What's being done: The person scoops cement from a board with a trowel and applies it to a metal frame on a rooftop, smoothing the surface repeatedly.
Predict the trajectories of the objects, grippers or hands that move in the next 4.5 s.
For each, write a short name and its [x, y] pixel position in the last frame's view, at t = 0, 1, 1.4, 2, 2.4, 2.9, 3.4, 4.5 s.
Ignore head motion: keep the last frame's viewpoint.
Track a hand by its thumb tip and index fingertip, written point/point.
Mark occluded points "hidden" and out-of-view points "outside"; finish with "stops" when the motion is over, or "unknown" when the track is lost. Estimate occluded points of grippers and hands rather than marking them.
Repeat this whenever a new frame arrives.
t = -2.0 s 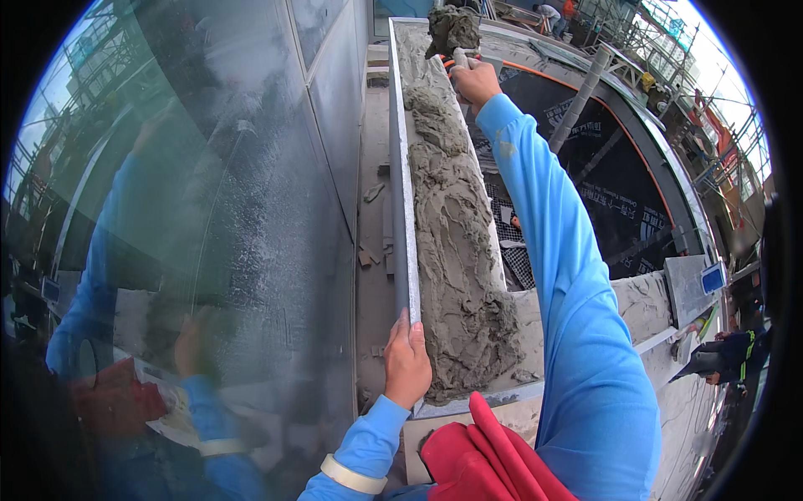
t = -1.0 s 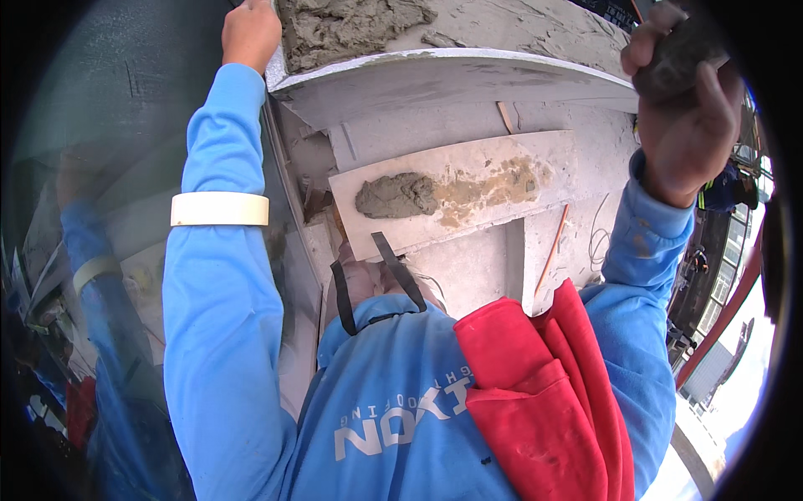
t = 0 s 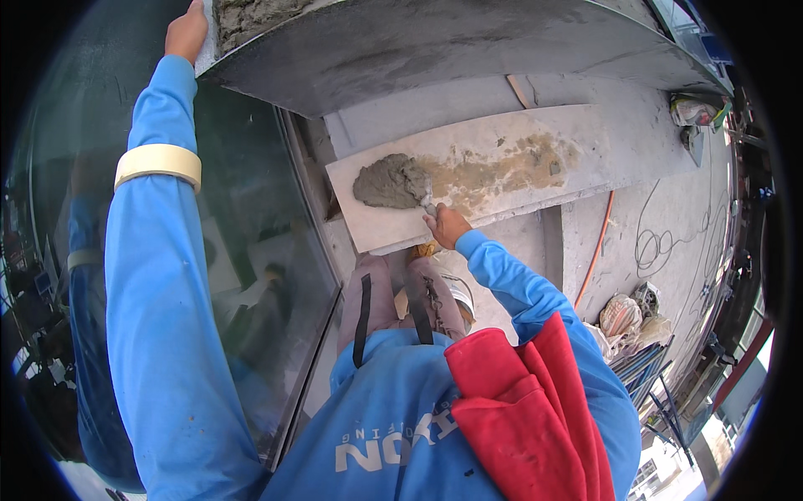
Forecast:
pointed metal trowel: [419, 195] [386, 239] [450, 227] [479, 225] [491, 215] [556, 185] hidden hidden
left hand: [188, 5]/[190, 22] outside/[197, 19] [199, 1]/[203, 19] outside/[209, 12] [206, 1]/[209, 13] [213, 5]/[224, 13] outside outside
right hand: [425, 217]/[439, 217] [406, 251]/[416, 264] [467, 259]/[476, 272] [495, 263]/[500, 277] [503, 255]/[507, 269] [589, 249]/[580, 266] unknown

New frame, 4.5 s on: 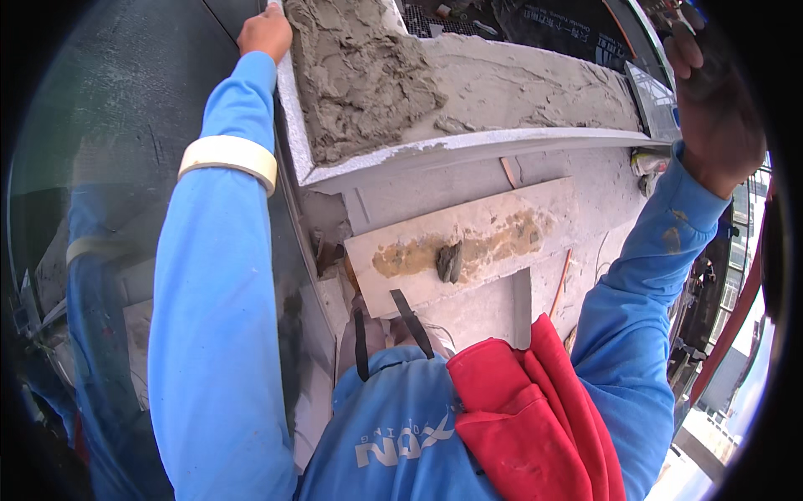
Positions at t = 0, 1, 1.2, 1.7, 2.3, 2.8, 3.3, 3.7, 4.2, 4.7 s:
pointed metal trowel: hidden [440, 282] [430, 287] [456, 302] [406, 280] [402, 288] [499, 268] [673, 135] outside hidden
left hand: [272, 7]/[268, 15] [266, 67]/[235, 91] [262, 67]/[232, 93] [264, 69]/[242, 94] [268, 72]/[249, 95] [264, 72]/[243, 99] [262, 73]/[252, 99] [275, 77]/[287, 94] [289, 85]/[302, 97] [286, 78]/[297, 95]

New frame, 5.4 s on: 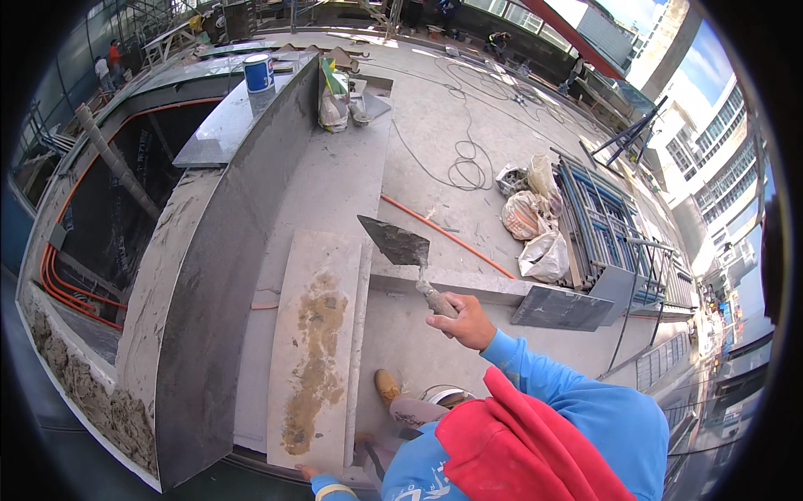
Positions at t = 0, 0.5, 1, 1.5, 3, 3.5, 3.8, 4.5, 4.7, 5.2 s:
pointed metal trowel: [409, 257] [418, 238] [471, 210] [319, 49] [122, 264] [55, 288] [41, 324] [54, 350] [55, 344] [55, 352]
stained rectangular beige board: [316, 348] [306, 291] [312, 265] [312, 265] [312, 265] hidden hidden hidden hidden hidden
left hand: [290, 463]/[302, 466] [259, 390]/[275, 385] [337, 429]/[338, 436] [438, 357]/[439, 366] [82, 407]/[92, 411] stops
right hand: [429, 320]/[433, 315] [434, 301]/[436, 294] [473, 280]/[473, 279] [364, 80]/[357, 77] [128, 253]/[131, 242] [51, 281]/[54, 273] [44, 320]/[49, 312] [54, 347]/[61, 340] [56, 343]/[62, 335] [47, 321]/[47, 327]

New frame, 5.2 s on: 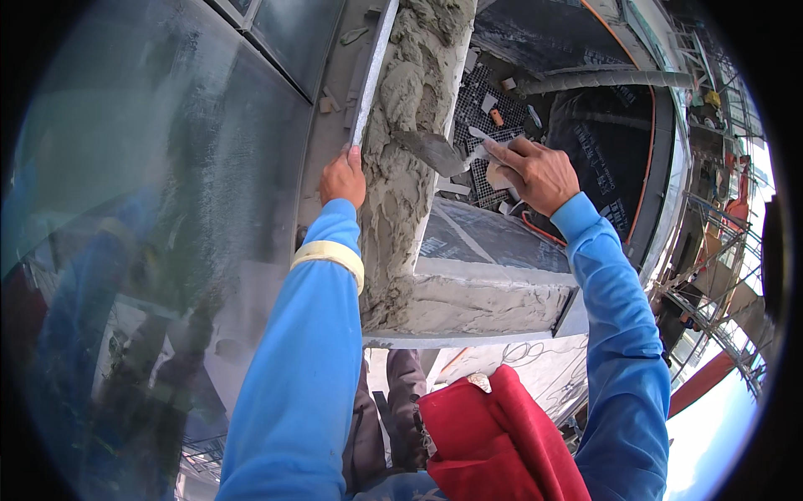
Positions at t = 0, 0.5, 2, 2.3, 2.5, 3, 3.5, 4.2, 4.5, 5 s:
pointed metal trowel: [448, 158] [446, 41] outside outside outside outside outside [507, 3] outside [497, 9]
left hand: [354, 148]/[350, 147] [355, 150]/[350, 150] [353, 163]/[348, 157] stops
right hand: [499, 168]/[487, 142] [492, 55]/[488, 42] outside outside outside outside [540, 7]/[540, 1] [547, 6]/outside outside [509, 23]/[506, 47]

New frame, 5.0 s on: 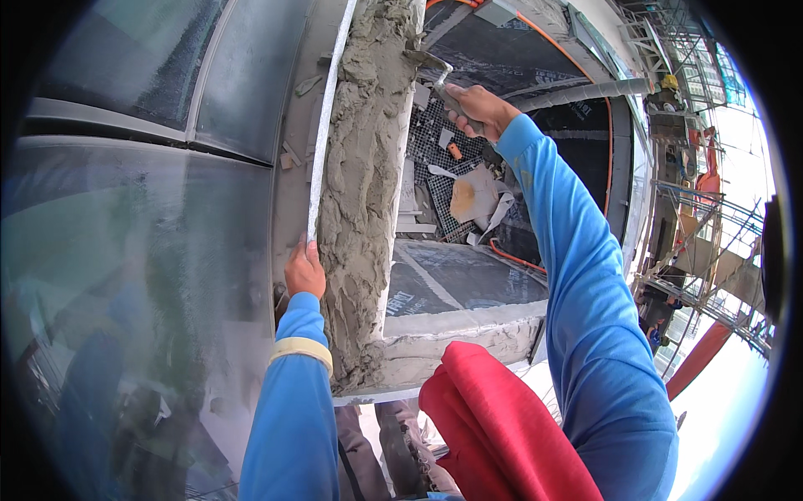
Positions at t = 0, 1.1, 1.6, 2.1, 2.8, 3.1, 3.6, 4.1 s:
pointed metal trowel: [437, 68] [431, 119] [368, 79] [400, 23] [357, 189] [363, 258] [350, 207] [342, 353]
left hand: [311, 242]/[305, 237] [311, 239]/[306, 235] [310, 237]/[309, 240] [315, 239]/[309, 234] [312, 235]/[309, 231] [309, 232]/[309, 231] [303, 223]/[304, 225] [252, 385]/[266, 369]
right hand: [450, 82]/[448, 108] [444, 164]/[453, 183] [385, 112]/[396, 113] [420, 44]/[439, 51] [377, 236]/[395, 235] [383, 300]/[400, 293] [371, 242]/[390, 241] [360, 380]/[374, 375]

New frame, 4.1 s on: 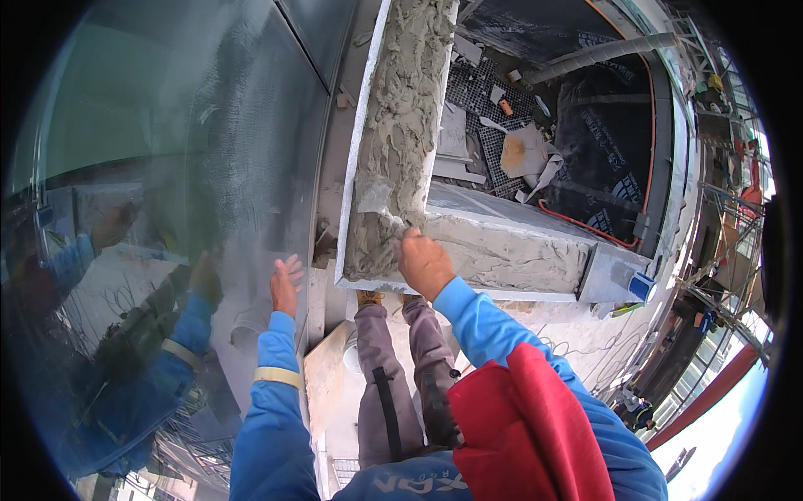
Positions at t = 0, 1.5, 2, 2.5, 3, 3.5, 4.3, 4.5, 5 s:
pointed metal trowel: [380, 205] [482, 66] [460, 14] outside outside outside outside outside outside
left hand: [274, 255]/[294, 252] [358, 81]/[356, 98] [360, 85]/[356, 100] [360, 92]/[357, 107] [362, 99]/[361, 111] [364, 102]/[362, 112] stops
right hand: [396, 241]/[411, 241] [482, 112]/[480, 124] [481, 47]/[484, 33] outside outside outside outside outside outside

